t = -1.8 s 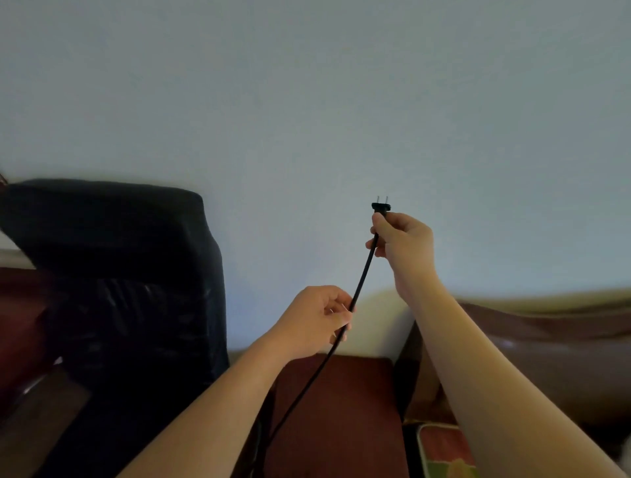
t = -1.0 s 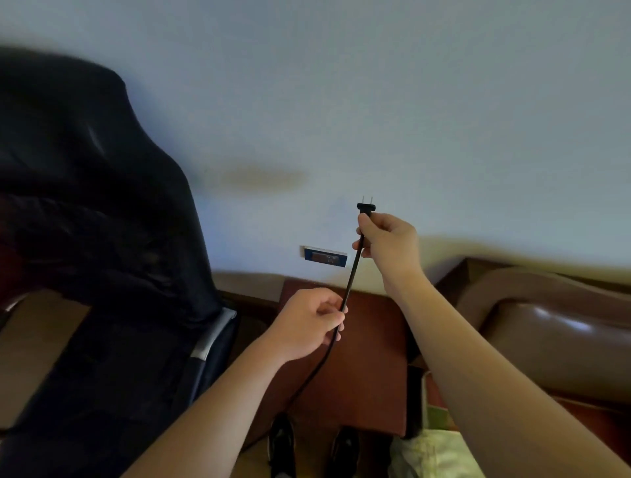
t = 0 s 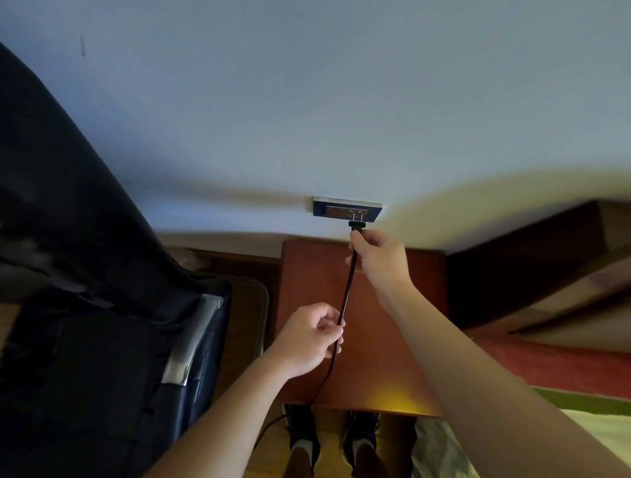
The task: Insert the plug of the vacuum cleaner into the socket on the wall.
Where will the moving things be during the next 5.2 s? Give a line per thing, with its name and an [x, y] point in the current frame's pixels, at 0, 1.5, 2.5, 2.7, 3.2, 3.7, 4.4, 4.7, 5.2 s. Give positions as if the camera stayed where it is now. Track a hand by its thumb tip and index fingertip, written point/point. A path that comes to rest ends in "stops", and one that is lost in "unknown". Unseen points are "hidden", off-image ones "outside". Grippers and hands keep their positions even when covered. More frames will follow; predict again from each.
left hand: [336, 326]/[343, 329] [345, 311]/[349, 313] [340, 304]/[345, 305] [339, 303]/[344, 305] [340, 308]/[337, 288] [316, 312]/[315, 281] [293, 307]/[288, 271] [297, 339]/[289, 299] [309, 464]/[283, 394]
right hand: [354, 233]/[349, 238] [356, 227]/[347, 235] [356, 215]/[347, 225] [357, 215]/[350, 221] [359, 221]/[353, 219] [361, 227]/[353, 222] [362, 238]/[366, 227] [375, 273]/[376, 263] [443, 417]/[442, 395]

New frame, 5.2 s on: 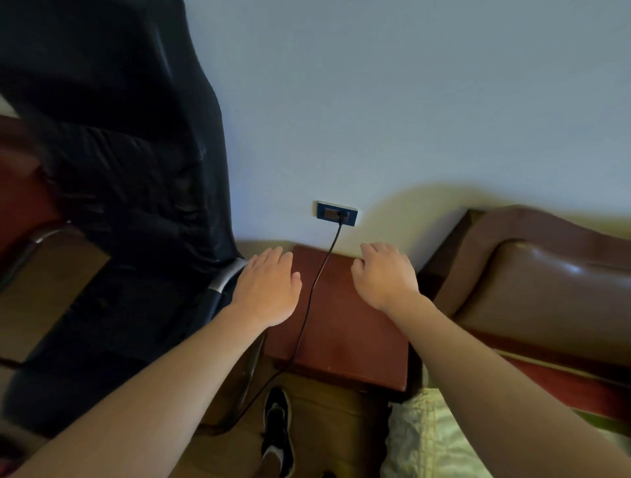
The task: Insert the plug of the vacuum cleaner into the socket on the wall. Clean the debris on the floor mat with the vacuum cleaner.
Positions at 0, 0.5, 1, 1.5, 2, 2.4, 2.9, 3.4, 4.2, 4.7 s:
left hand: [296, 270]/[288, 251] [220, 280]/[215, 262] outside outside unknown
right hand: [360, 258]/[365, 263] [338, 266]/[344, 272] [84, 367]/[138, 324] outside outside unknown

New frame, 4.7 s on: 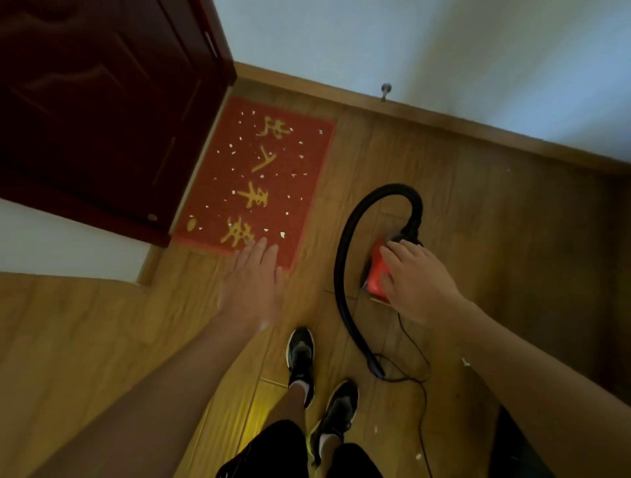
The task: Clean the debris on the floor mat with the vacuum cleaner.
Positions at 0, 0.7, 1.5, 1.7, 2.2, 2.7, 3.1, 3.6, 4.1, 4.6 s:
black ribbed vacuum hose with nozzle: [340, 266] [340, 266] [340, 266] [341, 249] [340, 240] [354, 215] [351, 219] [355, 234] [333, 257] [311, 268]
left hand: [278, 263]/[271, 240] [309, 270]/[305, 257] [339, 283]/[331, 281] [345, 285]/[337, 281] [338, 274]/[333, 269] [326, 260]/[323, 250] [311, 260]/[309, 245] [303, 268]/[302, 250] [283, 275]/[280, 261] [283, 280]/[284, 265]
right hand: [381, 268]/[381, 243] [357, 263]/[361, 248] [359, 276]/[361, 265] [361, 279]/[362, 270] [356, 273]/[358, 262] [342, 253]/[343, 240] [328, 251]/[328, 237] [314, 263]/[315, 249] [321, 261]/[325, 249] [294, 275]/[294, 252]

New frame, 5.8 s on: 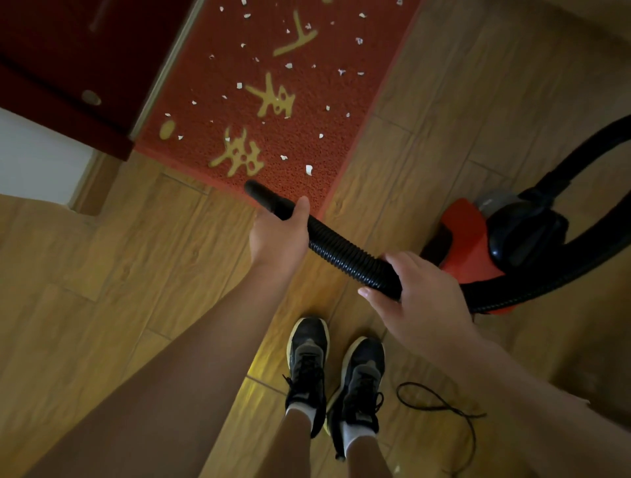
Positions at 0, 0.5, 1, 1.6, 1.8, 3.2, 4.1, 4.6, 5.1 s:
black ribbed vacuum hose with nozzle: [375, 273] [393, 296] [516, 356] [536, 361] [543, 350] [549, 340] [562, 344] [523, 341] [474, 322]
left hand: [301, 193]/[290, 208] [344, 207]/[332, 199] [422, 256]/[418, 230] [447, 290]/[440, 264] [451, 290]/[449, 268] [456, 287]/[452, 261] [458, 282]/[462, 257] [427, 251]/[418, 228] [355, 218]/[346, 207]
right hand: [359, 288]/[377, 273] [372, 301]/[385, 284] [420, 326]/[429, 326] [452, 336]/[459, 334] [458, 327]/[464, 320] [479, 287]/[503, 290] [479, 299]/[495, 288] [426, 311]/[429, 287] [367, 286]/[373, 280]

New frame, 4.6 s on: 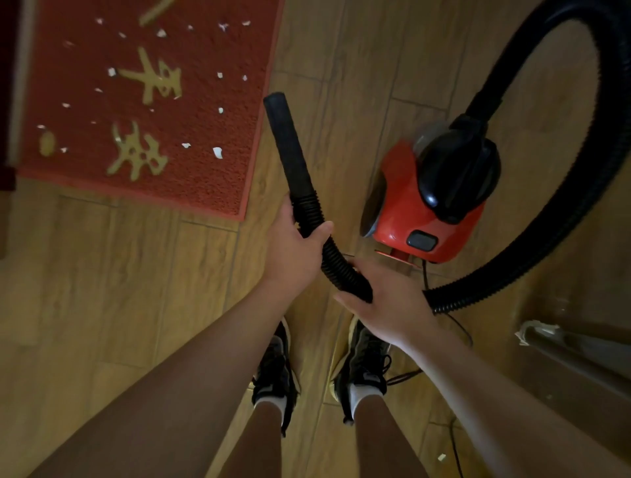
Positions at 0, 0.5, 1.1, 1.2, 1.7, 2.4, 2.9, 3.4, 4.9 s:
black ribbed vacuum hose with nozzle: [442, 299] [367, 298] [312, 268] [313, 259] [221, 187] [235, 180] [232, 178] [224, 174] [138, 149]
left hand: [327, 221]/[314, 196] [225, 205]/[216, 194] [168, 182]/[166, 173] [173, 175]/[169, 166] [188, 147]/[188, 147] [217, 159]/[226, 171] [214, 156]/[224, 165] [205, 152]/[214, 160] [125, 128]/[133, 139]
right hand: [336, 289]/[341, 260] [250, 283]/[261, 272] [180, 248]/[198, 253] [186, 239]/[202, 241] [201, 195]/[219, 194] [213, 178]/[239, 183] [210, 175]/[233, 182] [204, 173]/[223, 178] [115, 150]/[136, 148]

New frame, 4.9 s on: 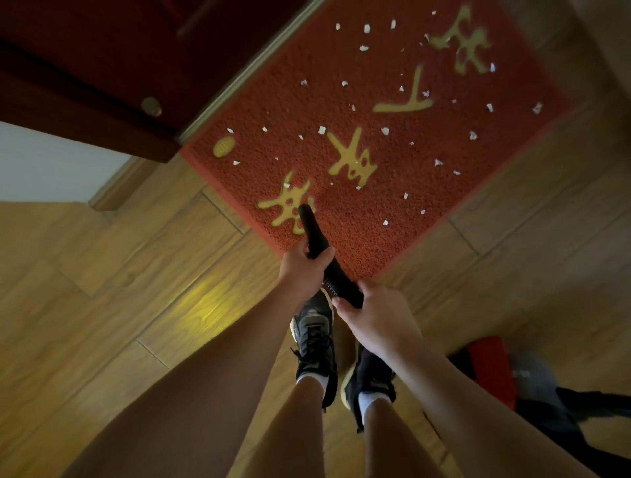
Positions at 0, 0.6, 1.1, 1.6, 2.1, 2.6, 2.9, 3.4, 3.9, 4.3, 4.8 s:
black ribbed vacuum hose with nozzle: [341, 286] [328, 260] [333, 243] [327, 218] [300, 218] [275, 214] [273, 209] [268, 196] [268, 195] [268, 201] [290, 205]
left hand: [335, 245]/[325, 243] [316, 222]/[306, 218] [318, 205]/[300, 201] [312, 181]/[295, 177] [289, 179]/[266, 179] [262, 181]/[252, 182] [262, 175]/[249, 173] [260, 160]/[250, 162] [260, 159]/[249, 155] [260, 165]/[251, 161] [285, 168]/[273, 160]
right hand: [334, 295]/[351, 304] [318, 271]/[333, 266] [324, 250]/[342, 250] [317, 224]/[338, 225] [289, 226]/[310, 225] [262, 220]/[283, 219] [259, 214]/[279, 215] [253, 200]/[272, 202] [253, 200]/[273, 202] [253, 205]/[275, 209] [275, 208]/[296, 214]

